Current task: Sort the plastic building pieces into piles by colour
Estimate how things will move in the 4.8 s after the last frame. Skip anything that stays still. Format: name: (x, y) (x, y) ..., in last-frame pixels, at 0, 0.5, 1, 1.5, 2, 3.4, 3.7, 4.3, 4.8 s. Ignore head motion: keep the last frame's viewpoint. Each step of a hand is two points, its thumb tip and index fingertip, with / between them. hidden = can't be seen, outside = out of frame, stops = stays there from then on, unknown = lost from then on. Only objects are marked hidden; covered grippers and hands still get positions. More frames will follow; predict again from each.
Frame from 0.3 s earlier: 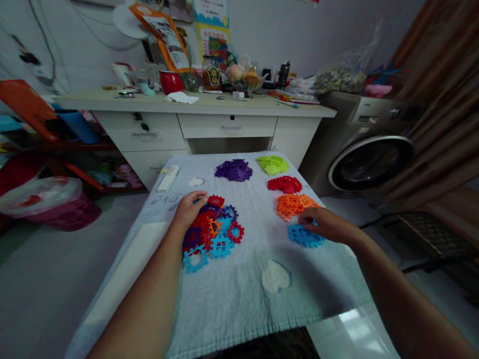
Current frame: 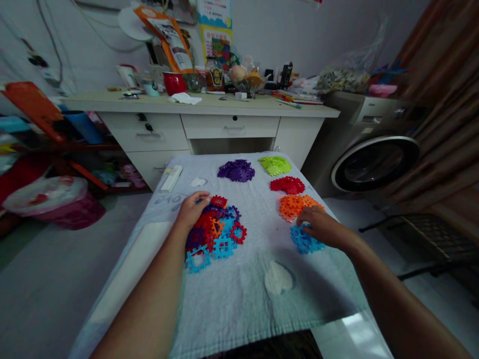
red plastic piece: (219, 201) (220, 204) (222, 194) (270, 180) (274, 186) hidden hidden hidden hidden
light blue plastic piece: hidden (207, 201) (207, 201) (207, 201) (207, 201) (258, 200) (288, 227) (291, 233) hidden
left hand: (211, 199)/(210, 196) (202, 196)/(204, 192) (203, 197)/(206, 194) stops
right hand: (305, 227)/(296, 228) (227, 206)/(225, 203) (222, 192)/(223, 197) (272, 173)/(272, 181) (276, 176)/(274, 177) (264, 195)/(262, 195) (292, 218)/(291, 221) (292, 231)/(283, 230) (234, 238)/(228, 218)

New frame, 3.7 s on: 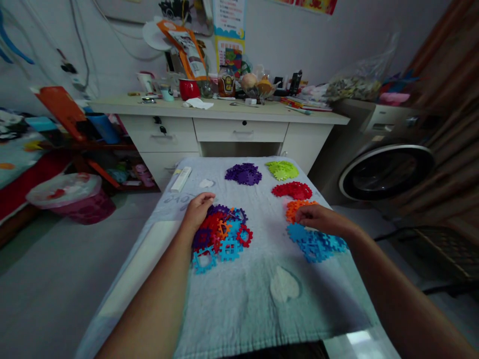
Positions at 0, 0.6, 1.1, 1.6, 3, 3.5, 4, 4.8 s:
light blue solid plastic piece: hidden hidden (235, 227) (236, 227) (238, 215) (241, 221) (246, 216) (252, 212)
light blue window piece: (230, 250) (230, 250) (230, 250) (230, 250) (230, 250) (241, 263) (235, 239) (234, 233)
left hand: (214, 200)/(215, 197) (214, 200)/(215, 197) (215, 199)/(215, 197) (214, 200)/(215, 197) (220, 215)/(219, 204) (236, 278)/(220, 231) (235, 251)/(228, 219) (211, 203)/(205, 197)
right hand: (300, 223)/(298, 226) (299, 236)/(290, 235) (240, 240)/(235, 220) (237, 237)/(236, 223) (251, 223)/(241, 221) (249, 228)/(239, 210) (251, 222)/(244, 209) (254, 220)/(249, 207)

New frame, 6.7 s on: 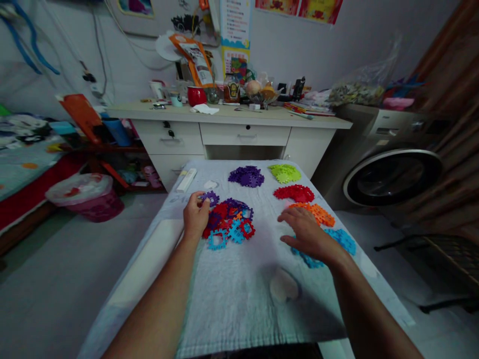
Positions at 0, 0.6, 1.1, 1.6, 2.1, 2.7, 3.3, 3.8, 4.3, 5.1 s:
purple window piece: (211, 198) (216, 201) (235, 196) (273, 185) (250, 180) hidden hidden hidden hidden hidden
purple frame piece: hidden hidden hidden hidden hidden (242, 206) (244, 205) (247, 196) (251, 191) (236, 181)
left hand: (207, 199)/(205, 194) (211, 201)/(211, 192) (211, 199)/(210, 194) (219, 205)/(217, 203) (216, 203)/(215, 205) (215, 202)/(215, 201) (216, 203)/(216, 201) (216, 203)/(215, 201) (215, 203)/(216, 202) (211, 201)/(212, 198)
right hand: (283, 237)/(277, 223) (219, 212)/(216, 194) (240, 203)/(239, 189) (275, 191)/(275, 181) (253, 179)/(254, 170) (247, 184)/(246, 179) (244, 208)/(242, 203) (247, 204)/(248, 201) (248, 197)/(250, 185) (234, 185)/(239, 174)

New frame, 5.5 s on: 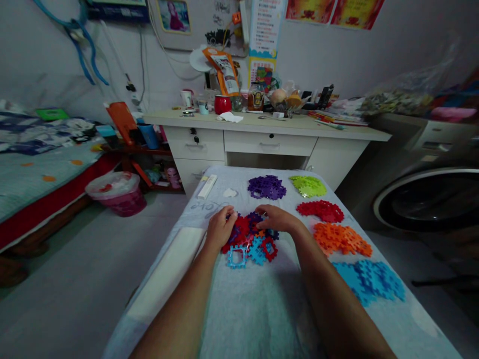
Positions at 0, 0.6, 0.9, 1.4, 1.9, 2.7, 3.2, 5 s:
purple plastic piece: (254, 218) (256, 210) (257, 210) (255, 214) (260, 209) (273, 186) hidden hidden
right hand: (259, 226)/(256, 215) (259, 212)/(260, 210) (264, 213)/(261, 210) (257, 220)/(256, 211) (260, 216)/(260, 203) (276, 184)/(277, 183) (272, 210)/(270, 205) unknown

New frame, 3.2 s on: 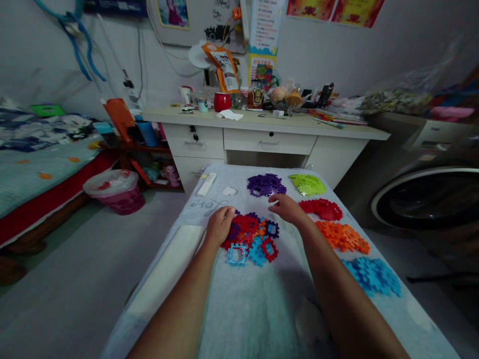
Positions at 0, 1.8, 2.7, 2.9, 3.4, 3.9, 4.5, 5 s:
purple plastic piece: (252, 216) (252, 216) (253, 216) (254, 217) (263, 202) (263, 211) (260, 189) hidden

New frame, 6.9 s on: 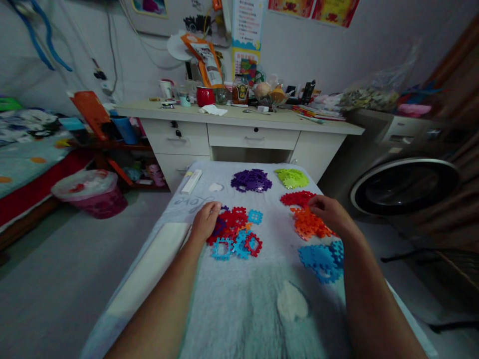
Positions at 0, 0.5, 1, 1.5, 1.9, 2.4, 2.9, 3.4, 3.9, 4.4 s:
red frame piece: (253, 243) (253, 243) (253, 243) (253, 243) (253, 243) (253, 243) (253, 243) (254, 243) (261, 232) (300, 190)
right hand: (311, 209)/(309, 208) (307, 215)/(303, 214) (314, 212)/(312, 212) (316, 205)/(317, 193) (310, 210)/(309, 194) (309, 207)/(308, 191) (307, 196)/(308, 182) (260, 240)/(252, 232) (269, 230)/(260, 227) (305, 192)/(302, 189)

